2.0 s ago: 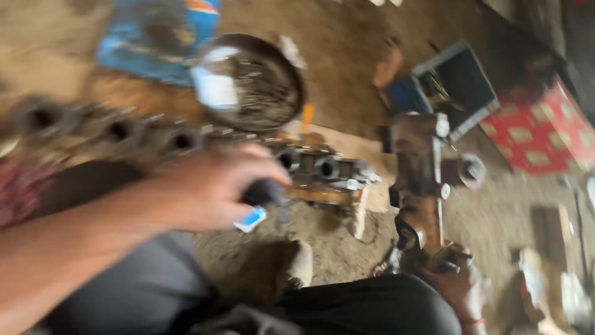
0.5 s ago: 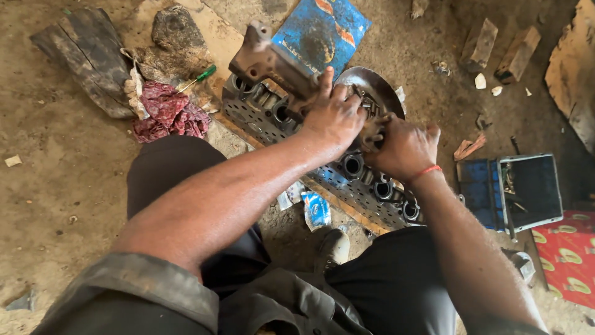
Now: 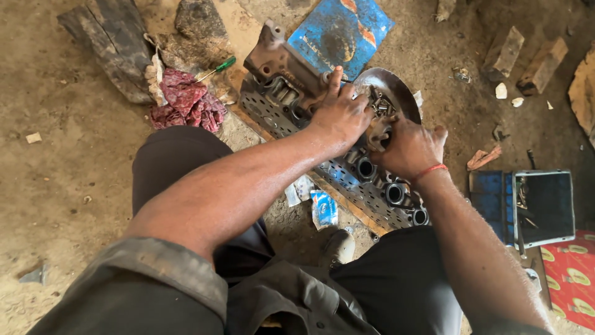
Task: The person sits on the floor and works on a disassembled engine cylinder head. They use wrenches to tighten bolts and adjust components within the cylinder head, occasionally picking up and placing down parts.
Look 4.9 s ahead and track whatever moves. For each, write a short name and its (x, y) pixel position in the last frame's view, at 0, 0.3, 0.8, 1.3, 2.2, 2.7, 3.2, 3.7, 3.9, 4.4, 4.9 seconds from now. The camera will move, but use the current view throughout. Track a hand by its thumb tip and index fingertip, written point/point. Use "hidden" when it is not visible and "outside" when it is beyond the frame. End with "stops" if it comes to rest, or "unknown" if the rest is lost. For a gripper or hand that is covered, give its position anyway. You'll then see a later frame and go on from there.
rusty exhaust manifold: (370, 128) (371, 129) (373, 126) (368, 125) (364, 131) (361, 132) (364, 131) (369, 145) (369, 145) (360, 138) (359, 139)
dark blue cloth: hidden hidden hidden (354, 136) (347, 141) (344, 141) (347, 138) (266, 20) (270, 31) (292, 74) (287, 69)
left hand: (351, 124)/(359, 113) (353, 124)/(362, 114) (351, 124)/(363, 112) (343, 126)/(362, 112) (324, 134)/(354, 111) (321, 130)/(352, 113) (330, 124)/(358, 114) outside (291, 22)/(293, 2) (280, 96)/(303, 70) (310, 92)/(317, 73)
right hand: (370, 158)/(391, 127) (373, 157)/(392, 126) (377, 156)/(394, 122) (375, 153)/(394, 119) (372, 161)/(389, 128) (363, 161)/(387, 129) (365, 157)/(391, 127) (442, 142)/(460, 131) (466, 184)/(485, 180) (438, 217)/(464, 187) (433, 218)/(445, 199)

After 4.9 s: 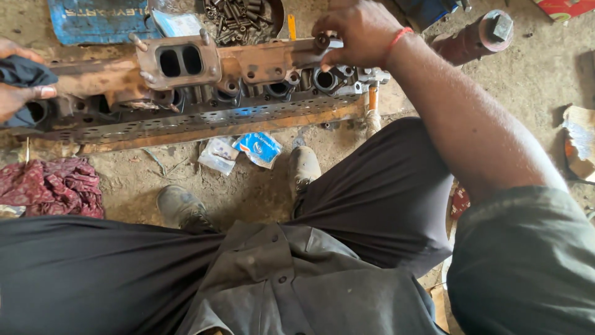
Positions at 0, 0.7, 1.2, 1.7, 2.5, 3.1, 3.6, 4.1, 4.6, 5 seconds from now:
rusty exhaust manifold: (178, 69) (183, 70) (189, 82) (193, 78) (189, 73) (189, 73) (184, 75) stops
dark blue cloth: (24, 82) (35, 78) (54, 94) outside (31, 74) outside outside (139, 174) (119, 179) (100, 183)
left hand: (85, 75)/(63, 50) (84, 74)/(69, 60) (91, 79)/(78, 68) outside outside unknown
right hand: (325, 67)/(321, 36) (320, 62)/(320, 42) (317, 71)/(316, 52) (336, 15)/outside (213, 107)/(170, 27) (218, 91)/(181, 41) (255, 65)/(233, 10) (285, 143)/(255, 146) (301, 148)/(276, 150) (296, 156)/(264, 140)

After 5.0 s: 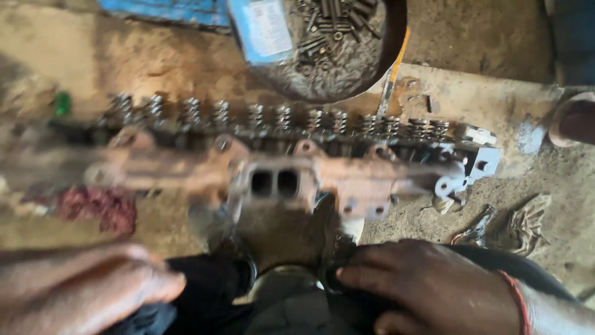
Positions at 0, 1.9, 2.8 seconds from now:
rusty exhaust manifold: (268, 181) (268, 181) (270, 112)
dark blue cloth: (149, 318) hidden (500, 162)
left hand: (163, 332)/(171, 270) (184, 239)/(152, 160) (92, 135)/(67, 91)

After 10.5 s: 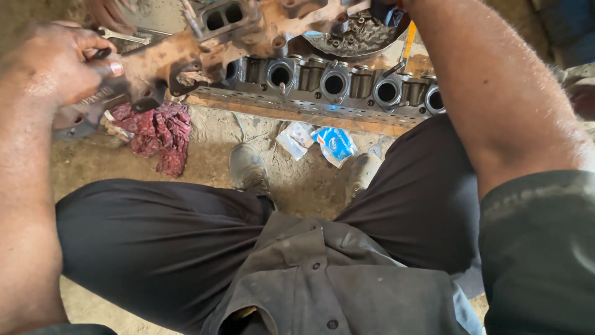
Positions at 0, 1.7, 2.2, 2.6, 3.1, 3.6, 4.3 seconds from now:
rusty exhaust manifold: (216, 39) (235, 62) (238, 61) (241, 59) stops
dark blue cloth: hidden hidden (569, 185) (507, 127) (483, 125) stops
left hand: (120, 72)/(107, 51) (179, 51)/(173, 33) unknown

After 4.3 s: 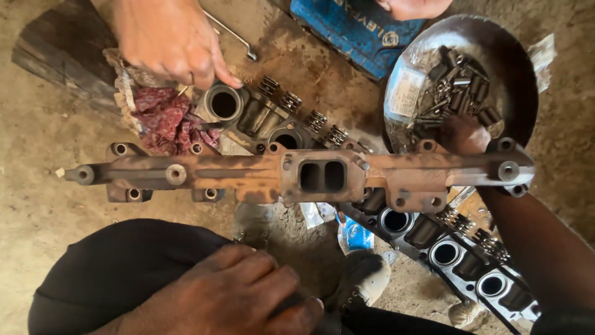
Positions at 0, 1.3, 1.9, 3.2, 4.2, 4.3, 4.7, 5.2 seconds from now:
small metal bolt: hidden hidden (423, 242) (375, 213) (329, 223) (324, 224) (324, 234) (327, 228)
left hand: (277, 328)/(311, 306) outside/(396, 327) (400, 258)/(409, 244) (344, 210)/(357, 200) (350, 223)/(349, 201) (347, 223)/(346, 203) (350, 227)/(352, 207) (350, 227)/(352, 212)
right hand: (429, 126)/(438, 124) (467, 290)/(465, 271) (438, 261)/(436, 248) (381, 228)/(379, 210) (340, 231)/(333, 225) (340, 229)/(334, 223) (346, 241)/(333, 237) (339, 228)/(345, 213)

